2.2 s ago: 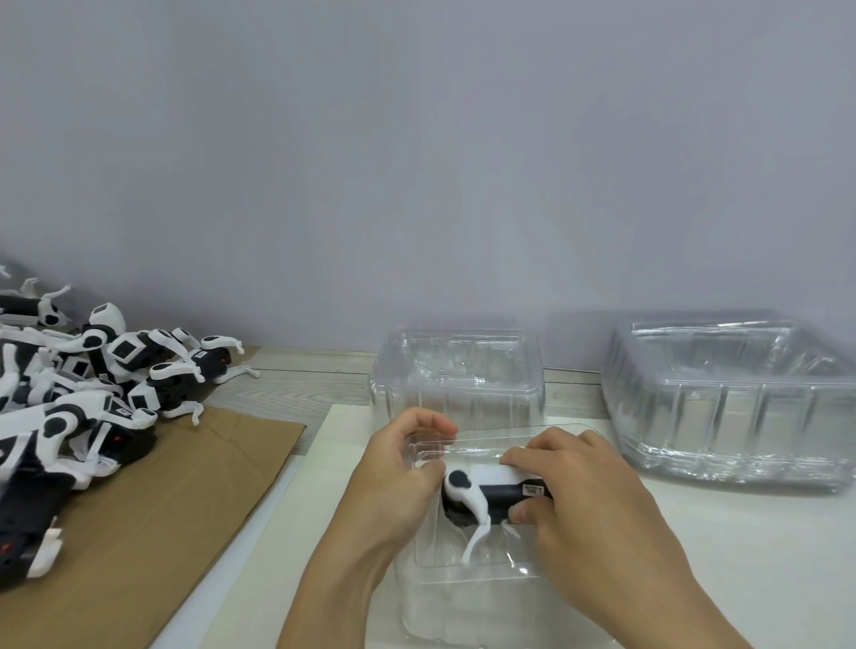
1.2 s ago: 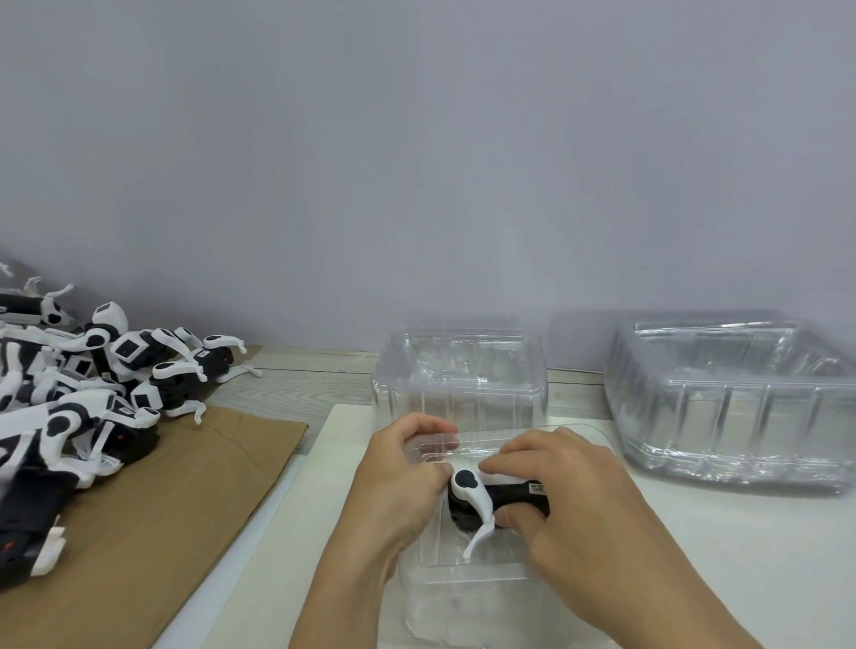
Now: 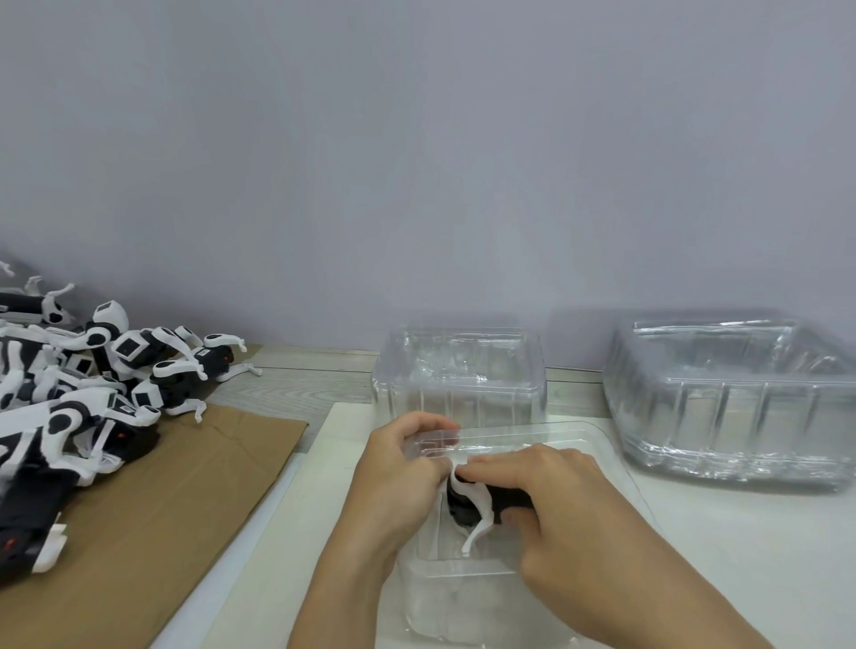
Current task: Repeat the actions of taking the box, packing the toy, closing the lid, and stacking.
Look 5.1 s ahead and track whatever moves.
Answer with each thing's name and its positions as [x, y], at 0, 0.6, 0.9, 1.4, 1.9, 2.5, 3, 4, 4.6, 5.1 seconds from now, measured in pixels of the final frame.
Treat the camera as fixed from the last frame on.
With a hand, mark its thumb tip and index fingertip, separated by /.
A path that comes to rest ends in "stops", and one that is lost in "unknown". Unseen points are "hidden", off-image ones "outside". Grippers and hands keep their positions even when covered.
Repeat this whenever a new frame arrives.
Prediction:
black and white robot dog toy: [507, 496] [519, 489] [524, 487] [532, 486] [521, 484] [509, 488] [508, 491] [514, 489] [553, 442] [544, 360]
clear plastic blister tray: [508, 542] [518, 532] [518, 531] [512, 531] [512, 531] [509, 530] [510, 534] [518, 529] [556, 458] [550, 385]
left hand: [441, 467]/[463, 427] [449, 459]/[467, 423] [515, 431]/[539, 415] [554, 459]/[572, 445] [553, 466]/[557, 438] [504, 466]/[486, 465] [505, 467]/[482, 466] [582, 600]/[558, 458] [630, 569]/[596, 406] [582, 490]/[560, 353]
right hand: [492, 524]/[469, 520] [545, 472]/[545, 453] [542, 471]/[544, 450] [583, 455]/[554, 425] [581, 453]/[549, 429] [550, 449]/[539, 437] [510, 470]/[502, 474] [527, 462]/[531, 448] [610, 384]/[611, 337] [624, 383]/[646, 294]

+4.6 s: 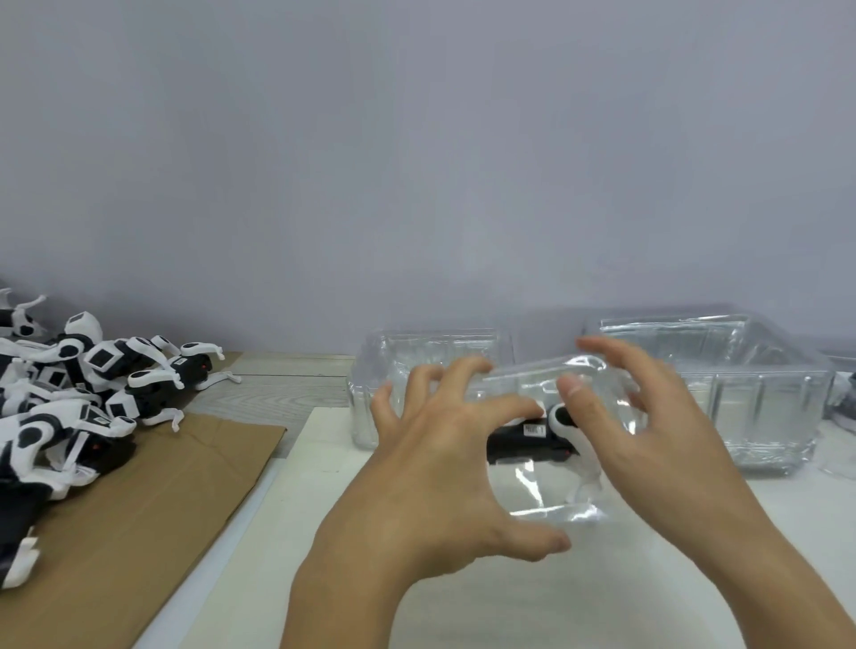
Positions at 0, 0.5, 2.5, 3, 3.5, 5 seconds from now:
black and white robot dog toy: [515, 436] [506, 358] [421, 334] [423, 337] [428, 341] [500, 396]
clear plastic blister tray: [519, 452] [513, 382] [408, 351] [412, 352] [417, 353] [481, 414]
left hand: [584, 553]/[554, 401] [544, 481]/[522, 352] [329, 339]/[411, 350] unknown
right hand: [565, 379]/[569, 335] [577, 378]/[599, 294] [473, 404]/[473, 381] [470, 403]/[473, 387] [478, 398]/[474, 407] [538, 357]/[549, 314]

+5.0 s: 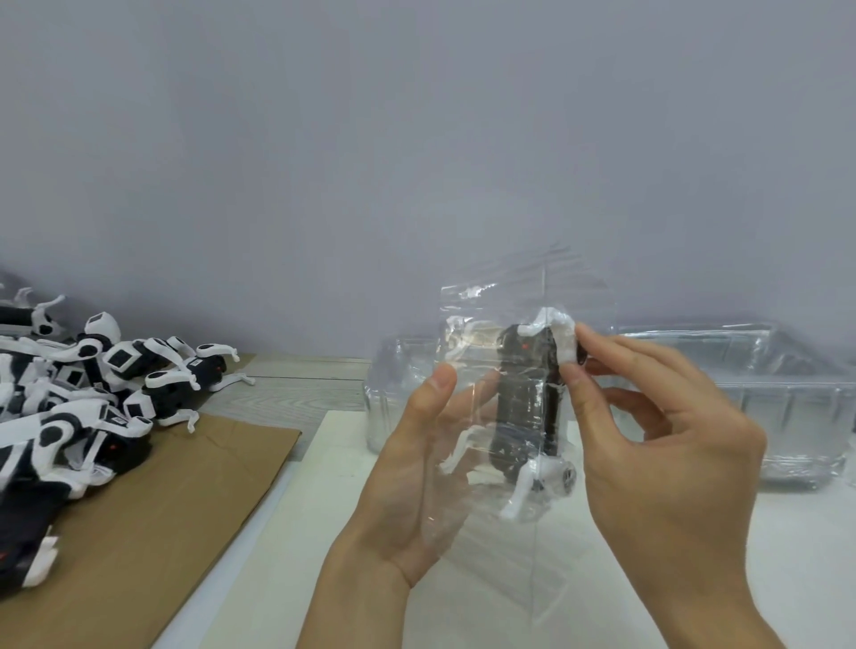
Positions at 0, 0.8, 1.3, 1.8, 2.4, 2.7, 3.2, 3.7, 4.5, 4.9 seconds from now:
black and white robot dog toy: [530, 404] [533, 398] [516, 379] [507, 380] [534, 489] [528, 493] [586, 528] [586, 528] hidden hidden
clear plastic blister tray: [508, 422] [528, 418] [524, 405] [533, 407] [537, 532] [532, 535] [579, 559] [579, 559] hidden hidden
left hand: [473, 367]/[518, 377] [500, 378]/[535, 360] [494, 377]/[525, 357] [534, 400]/[504, 349] [606, 600]/[561, 449] [494, 410]/[478, 404] [486, 438]/[488, 475] [473, 448]/[511, 452] [417, 421]/[440, 406] [418, 433]/[400, 360]
right hand: [566, 365]/[578, 321] [580, 363]/[591, 338] [596, 364]/[579, 319] [628, 331]/[613, 324] [568, 408]/[559, 382] [560, 447]/[542, 423] [556, 423]/[532, 418] [503, 461]/[478, 448] [725, 491]/[735, 484] [616, 457]/[610, 464]

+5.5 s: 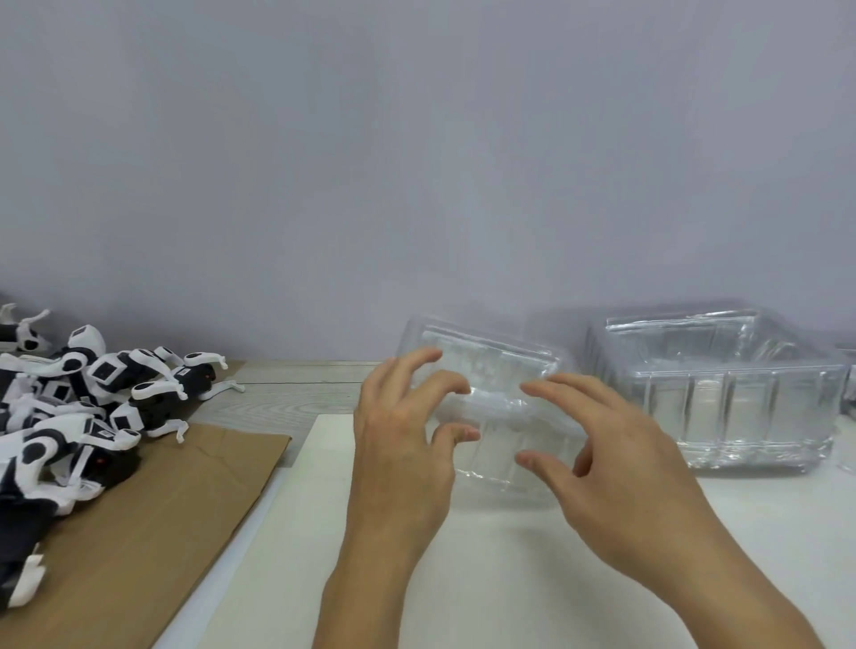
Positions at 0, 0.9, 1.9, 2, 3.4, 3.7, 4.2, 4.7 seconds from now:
small stack of clear plastic trays: [484, 408] [505, 376] [505, 382] [509, 385] [377, 399] [380, 410] [400, 398] [412, 396]
clear plastic blister tray: hidden hidden hidden hidden [580, 364] [589, 349] [614, 321] [578, 354]
left hand: [465, 421]/[476, 395] [493, 393]/[492, 398] [481, 399]/[496, 402] [486, 405]/[498, 404] [338, 433]/[356, 430] [354, 447]/[326, 431] [408, 431]/[411, 415] [395, 417]/[410, 394]
right hand: [510, 455]/[507, 401] [559, 397]/[558, 408] [555, 400]/[555, 406] [556, 401]/[556, 405] [595, 376]/[589, 409] [624, 370]/[601, 397] [656, 362]/[626, 379] [644, 382]/[620, 387]

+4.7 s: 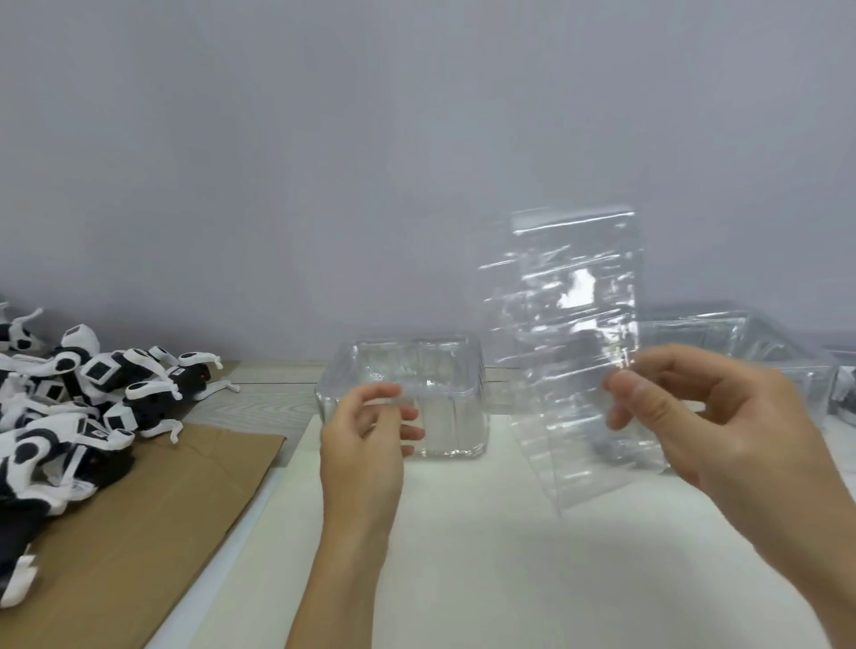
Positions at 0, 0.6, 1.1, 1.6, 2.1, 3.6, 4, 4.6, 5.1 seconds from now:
clear plastic blister tray: [568, 355] [456, 495] [456, 511] [502, 536] stops
black and white robot dog toy: [163, 392] [163, 392] [163, 392] [163, 392] [175, 378] [448, 354] [508, 402] [512, 398] [501, 403]
left hand: [389, 417]/[404, 394] [381, 379]/[405, 398] [394, 392]/[419, 413] [338, 400]/[351, 401] [216, 399]/[167, 359] [426, 393]/[397, 336] [470, 419]/[446, 338] [481, 423]/[478, 347] [469, 369]/[479, 349]
right hand: [632, 383]/[609, 387] [484, 560]/[481, 483] [517, 453]/[511, 394] [551, 431]/[539, 398] [561, 417]/[546, 398] [568, 401]/[555, 374] [576, 442]/[533, 356] [494, 430]/[498, 371] [483, 425]/[479, 372]

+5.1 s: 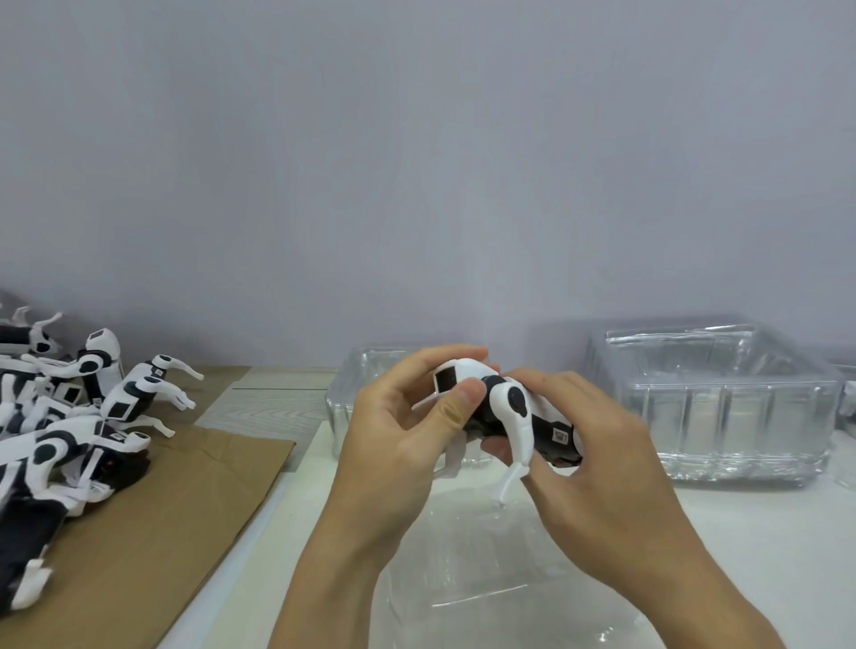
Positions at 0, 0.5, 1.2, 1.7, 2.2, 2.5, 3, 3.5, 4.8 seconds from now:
clear plastic blister tray: [498, 562] [498, 562] [508, 545] [517, 541] [515, 545] [512, 548] [509, 553] [501, 557] [516, 557]
black and white robot dog toy: [512, 412] [523, 422] [513, 489] [517, 490] [516, 496] [515, 500] [521, 513] [519, 510] [530, 518]
left hand: [480, 379]/[490, 359] [409, 450]/[440, 446] [456, 434]/[478, 451] [462, 464]/[484, 441] [470, 480]/[487, 440] [459, 487]/[488, 440] [461, 491]/[488, 442] [461, 491]/[489, 443] [454, 486]/[488, 446]
right hand: [493, 434]/[489, 382] [515, 434]/[501, 411] [501, 484]/[462, 437] [499, 489]/[451, 436] [501, 493]/[476, 481] [502, 503]/[482, 493] [466, 552]/[456, 477] [467, 538]/[474, 476] [534, 478]/[525, 449]

